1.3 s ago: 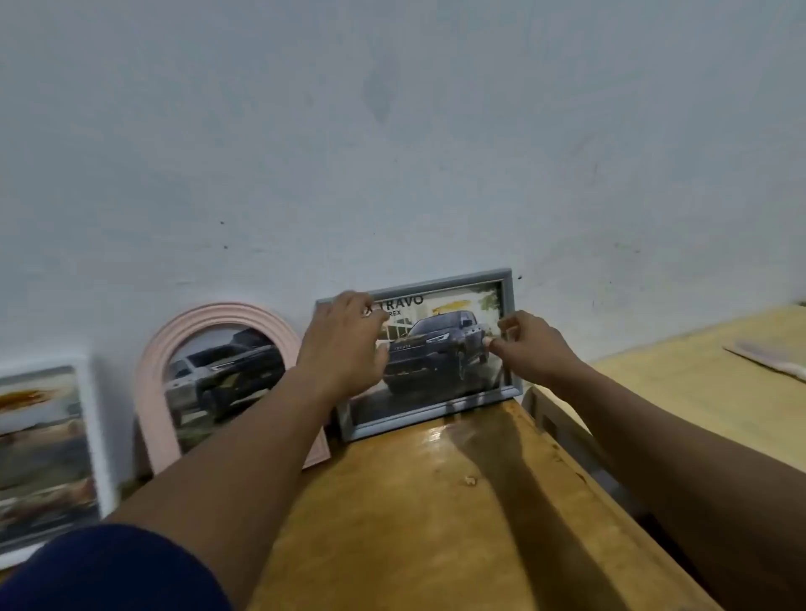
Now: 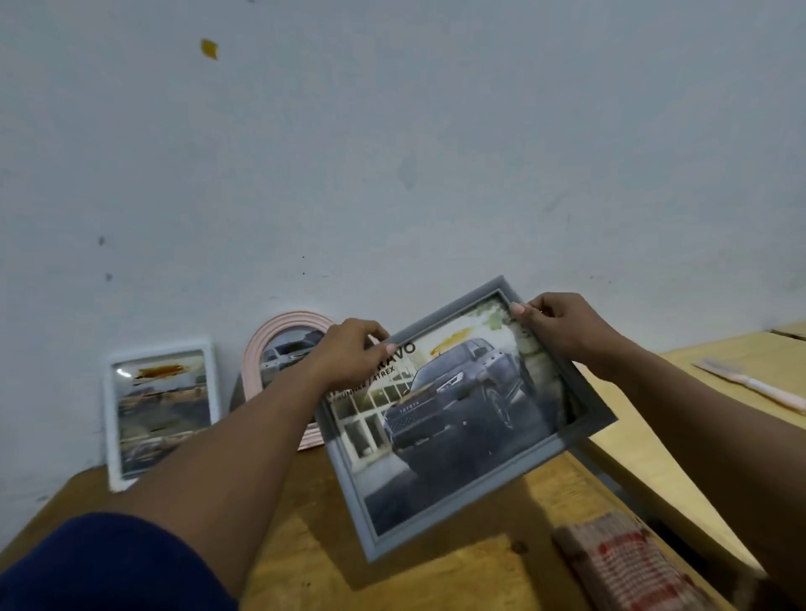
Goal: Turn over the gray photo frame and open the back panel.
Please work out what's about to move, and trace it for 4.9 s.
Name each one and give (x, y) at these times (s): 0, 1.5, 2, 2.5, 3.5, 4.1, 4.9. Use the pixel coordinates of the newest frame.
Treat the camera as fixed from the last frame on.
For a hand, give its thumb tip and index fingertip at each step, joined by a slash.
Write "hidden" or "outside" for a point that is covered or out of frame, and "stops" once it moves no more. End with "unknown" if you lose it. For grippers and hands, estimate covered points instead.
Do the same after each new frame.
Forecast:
gray photo frame: (453, 413) outside outside stops
Double Cab truck picture: (451, 413) outside stops
left hand: (395, 342)/(391, 344) (214, 518)/(218, 503) (242, 520)/(235, 515) (240, 513)/(229, 500) (271, 519)/(240, 524) (309, 520)/(255, 483) (301, 503)/(252, 470)
right hand: (510, 301)/(521, 326) (379, 504)/(386, 489) (392, 509)/(400, 488) (383, 512)/(398, 483) (375, 509)/(404, 474) (375, 507)/(403, 473) (371, 500)/(398, 469)

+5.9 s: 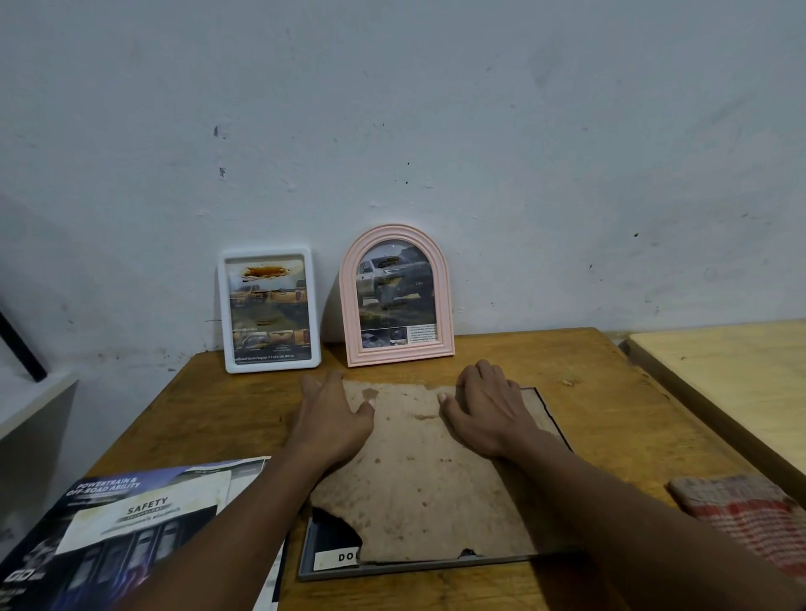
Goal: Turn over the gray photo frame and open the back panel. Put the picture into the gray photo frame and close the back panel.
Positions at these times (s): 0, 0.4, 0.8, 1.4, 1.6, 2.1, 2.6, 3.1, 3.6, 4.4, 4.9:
brown cardboard back panel: (431, 472) (433, 463) (426, 455) (418, 420) (437, 437) (454, 600) (454, 524) (466, 563) outside (459, 604) (459, 604)
left hand: (374, 394)/(344, 366) (366, 383)/(336, 359) (346, 370)/(313, 345) (330, 377)/(306, 345) (342, 396)/(320, 364) (333, 516)/(303, 473) (353, 462)/(326, 417) (350, 482)/(322, 446) (372, 574)/(325, 515) (309, 485)/(294, 483) (217, 508)/(187, 471)
right hand: (441, 393)/(459, 393) (433, 375)/(452, 375) (498, 380)/(525, 368) (517, 376)/(512, 345) (538, 390)/(527, 363) (574, 513)/(569, 473) (560, 472)/(560, 434) (582, 486)/(580, 454) (583, 573)/(584, 542) (420, 474)/(416, 462) (250, 493)/(266, 454)

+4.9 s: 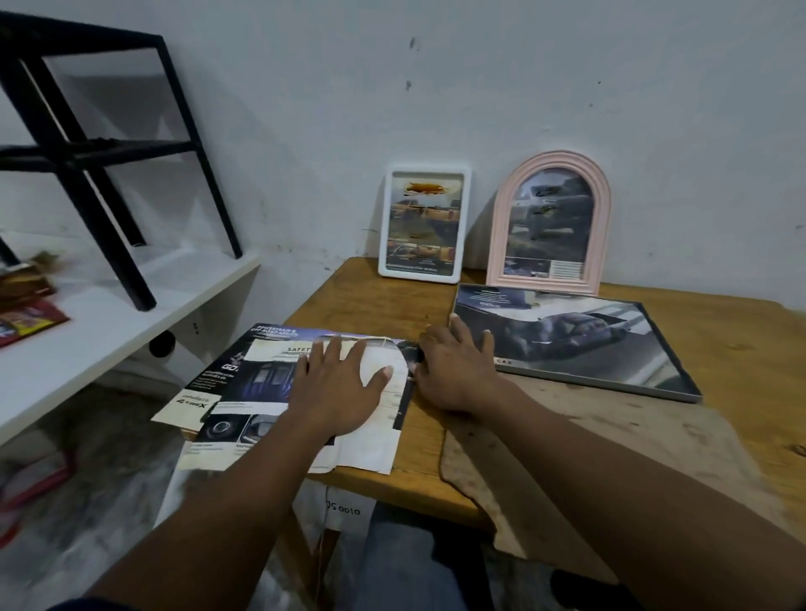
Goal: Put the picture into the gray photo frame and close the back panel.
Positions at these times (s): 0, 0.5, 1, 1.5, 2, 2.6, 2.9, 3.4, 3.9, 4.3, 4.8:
Double Cab truck picture: (567, 338) (567, 338) (567, 338) (567, 338) (567, 338) (567, 338) (566, 331) (553, 322) (687, 329) (778, 365) (778, 365)
purple Powertrain truck picture: (220, 374) (220, 374) (294, 334) (485, 392) (622, 485) (588, 492) stops
white Safety brochure page: (262, 398) (262, 398) (266, 396) (288, 400) stops
left hand: (385, 364)/(358, 335) (384, 362)/(360, 333) (387, 353)/(361, 326) (410, 364)/(384, 337) (482, 363)/(468, 327) (507, 351)/(470, 333) (508, 352)/(470, 340) (481, 344)/(448, 331) (616, 351)/(594, 311) (757, 399)/(713, 386) (726, 373)/(687, 362)
right hand: (410, 360)/(419, 338) (403, 360)/(411, 341) (413, 335)/(408, 322) (602, 347)/(581, 349) (765, 453)/(736, 452) (645, 375)/(674, 382) (620, 359)/(669, 371) (608, 331)/(634, 296) outside outside (773, 387)/(778, 376)

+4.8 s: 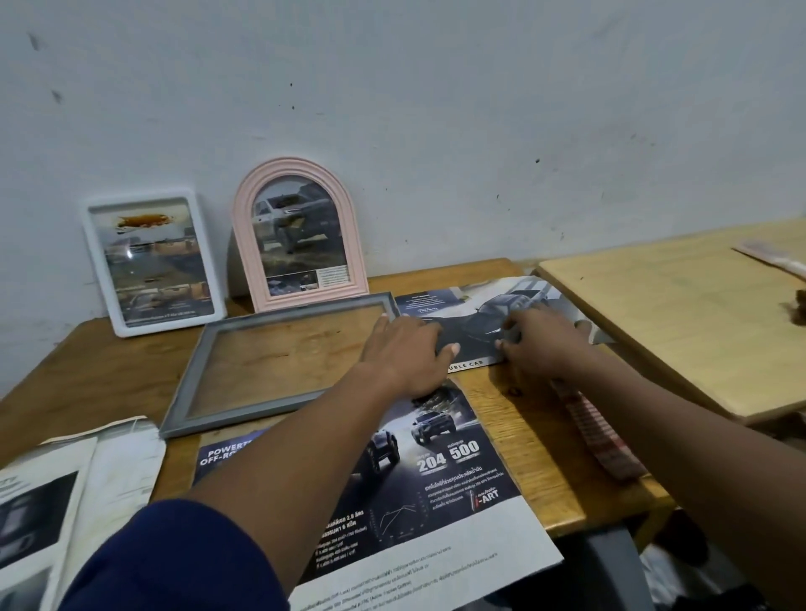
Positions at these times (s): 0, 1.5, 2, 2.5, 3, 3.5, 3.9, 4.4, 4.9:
purple Powertrain truck picture: (397, 498) (349, 493) (307, 372) (298, 374) (291, 358) (289, 354) (279, 351) (269, 347) (268, 346)
left hand: (456, 343)/(436, 339) (264, 435)/(230, 369) (264, 385)/(248, 345) (259, 384)/(252, 351) (250, 372)/(245, 362) (254, 374)/(239, 352) (264, 364)/(244, 330) (278, 385)/(257, 341) (258, 356)/(243, 334)
right hand: (493, 341)/(498, 329) (374, 385)/(391, 372) (333, 293)/(351, 278) (335, 365)/(349, 354) (329, 339)/(356, 331) (347, 337)/(367, 320) (338, 333)/(347, 317) (322, 373)/(325, 347) (338, 345)/(353, 320)

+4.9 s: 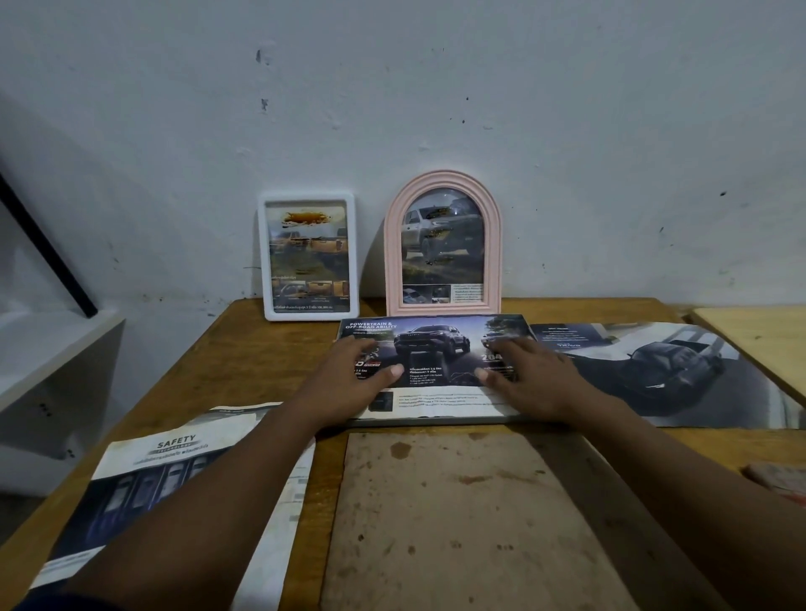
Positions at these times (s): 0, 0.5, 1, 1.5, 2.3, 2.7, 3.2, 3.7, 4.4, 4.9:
brown cardboard back panel: (489, 523) (489, 523) (489, 523) (522, 582) (463, 402) (448, 364) (437, 376) stops
purple Powertrain truck picture: (440, 367) (435, 372) (469, 423) (469, 423) (469, 423) (469, 423) hidden hidden hidden hidden
left hand: (401, 366)/(381, 339) (386, 363)/(374, 344) (439, 406)/(418, 362) (442, 420)/(419, 375) (404, 315)/(382, 303) (354, 355)/(351, 344) (374, 361)/(357, 354) (411, 395)/(378, 343) (419, 397)/(382, 345) (424, 417)/(382, 345)
right hand: (479, 369)/(488, 343) (496, 357)/(504, 339) (568, 432)/(578, 415) (562, 445)/(589, 437) (538, 355)/(556, 338) (526, 331)/(537, 335) (495, 366)/(510, 359) (499, 357)/(514, 342) (493, 381)/(504, 351) (464, 404)/(477, 353)

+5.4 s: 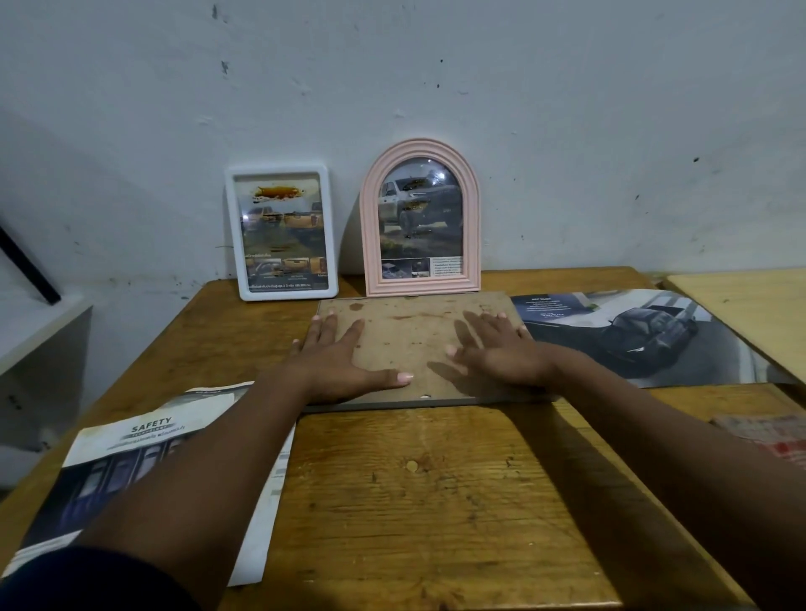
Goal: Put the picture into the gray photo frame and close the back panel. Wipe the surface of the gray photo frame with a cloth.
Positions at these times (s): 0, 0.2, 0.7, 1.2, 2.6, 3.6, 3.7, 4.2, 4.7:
gray photo frame: (417, 352) (417, 352) (417, 352) (421, 347) (494, 272) (422, 383) (422, 389) stops
left hand: (403, 378)/(362, 319) (403, 358)/(364, 317) (397, 337)/(363, 315) (394, 339)/(365, 315) (442, 173)/(469, 220) (347, 356)/(326, 344) (355, 367)/(324, 345) (592, 428)/(559, 366) (626, 394)/(582, 344)
right hand: (448, 350)/(462, 313) (442, 334)/(470, 304) (450, 317)/(480, 317) (502, 316)/(517, 308) (553, 30)/(539, 48) (497, 371)/(514, 335) (502, 377)/(514, 337) (629, 393)/(635, 357) (731, 443)/(714, 415)

